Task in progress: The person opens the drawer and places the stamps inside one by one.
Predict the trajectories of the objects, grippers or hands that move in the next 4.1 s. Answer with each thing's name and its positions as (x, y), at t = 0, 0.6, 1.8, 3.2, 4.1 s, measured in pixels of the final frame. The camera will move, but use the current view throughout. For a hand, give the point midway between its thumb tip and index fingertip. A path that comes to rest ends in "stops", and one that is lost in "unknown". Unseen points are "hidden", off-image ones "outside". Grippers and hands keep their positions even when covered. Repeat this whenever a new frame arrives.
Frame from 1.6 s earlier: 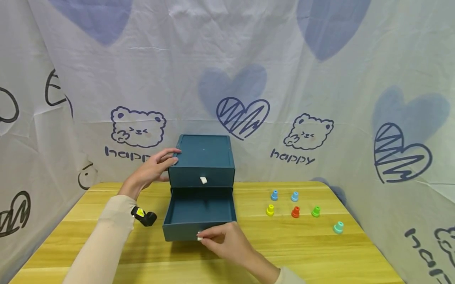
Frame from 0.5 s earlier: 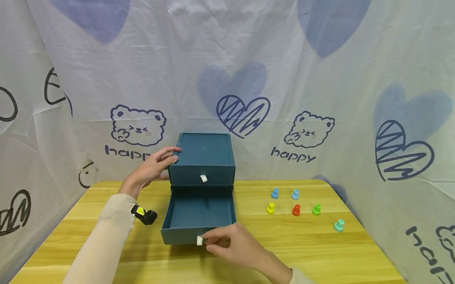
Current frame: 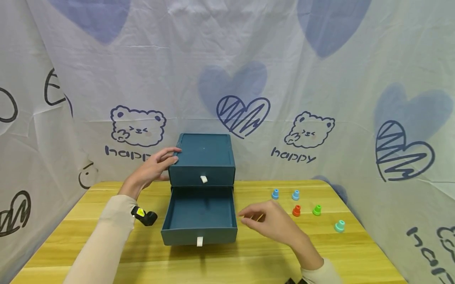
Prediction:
right hand: (238, 216) (273, 200) (286, 201) (288, 209) (286, 206)

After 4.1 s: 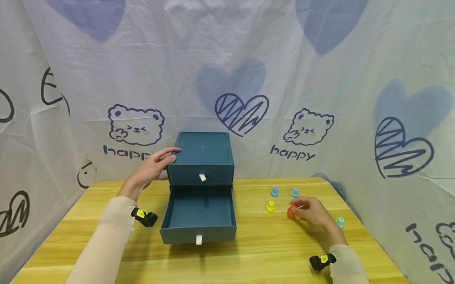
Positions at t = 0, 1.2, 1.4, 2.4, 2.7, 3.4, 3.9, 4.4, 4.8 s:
red stamp: (291, 211) (260, 196) (254, 196) (223, 200) (216, 203) (200, 212) (198, 215) stops
right hand: (286, 203) (256, 191) (249, 190) (219, 195) (212, 199) (197, 208) (196, 210) (199, 205) (214, 199)

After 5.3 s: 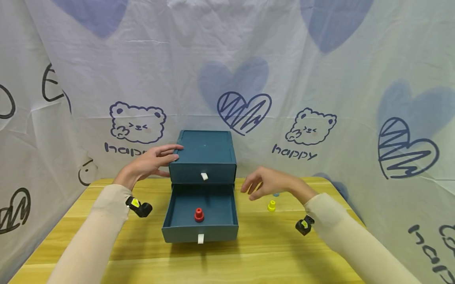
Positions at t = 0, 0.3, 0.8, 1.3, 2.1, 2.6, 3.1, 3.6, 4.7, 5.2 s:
yellow stamp: (272, 206) (272, 206) (272, 206) (272, 206) (272, 208) (271, 208) (268, 206) (265, 201) (257, 200) (248, 196)
right hand: (243, 194) (254, 196) (261, 200) (267, 201) (268, 204) (267, 203) (264, 201) (260, 197) (254, 198) (245, 193)

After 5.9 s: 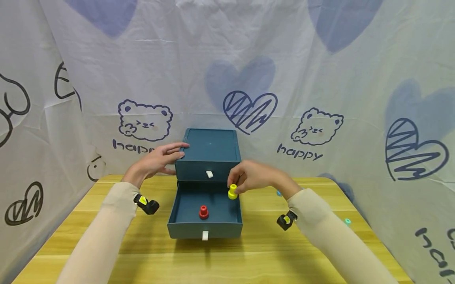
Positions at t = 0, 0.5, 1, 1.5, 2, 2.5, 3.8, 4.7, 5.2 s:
yellow stamp: (233, 192) (222, 195) (216, 198) (212, 204) stops
right hand: (230, 189) (220, 192) (214, 194) (211, 198) (216, 193) (240, 183) (278, 183) (271, 190) (269, 192)

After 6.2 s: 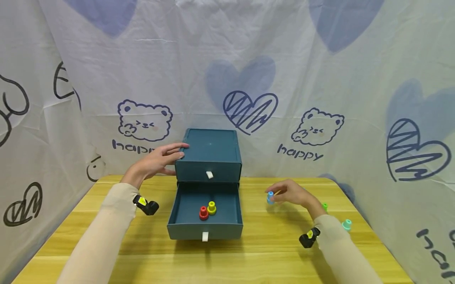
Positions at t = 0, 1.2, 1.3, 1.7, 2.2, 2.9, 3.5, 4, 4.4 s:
blue stamp: (270, 198) (251, 192) (249, 192) (238, 195) (229, 199) (223, 210) stops
right hand: (264, 193) (246, 190) (244, 190) (235, 193) (225, 197) (220, 206) (219, 209) (214, 200) (214, 211)

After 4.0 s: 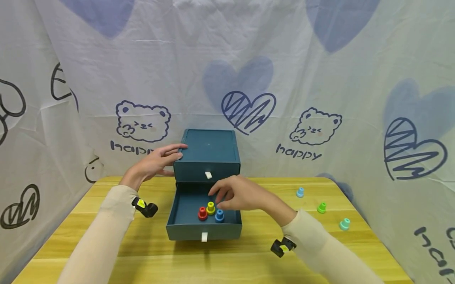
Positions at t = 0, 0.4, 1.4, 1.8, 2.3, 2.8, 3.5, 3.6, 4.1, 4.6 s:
teal drawer with white tab: (205, 215) (205, 215) (205, 215) (205, 213) (205, 209) (206, 199) (206, 193) stops
right hand: (213, 201) (213, 211) (200, 240) (200, 233) (202, 225) (202, 205) (204, 193) (204, 192) (210, 199) (207, 208)

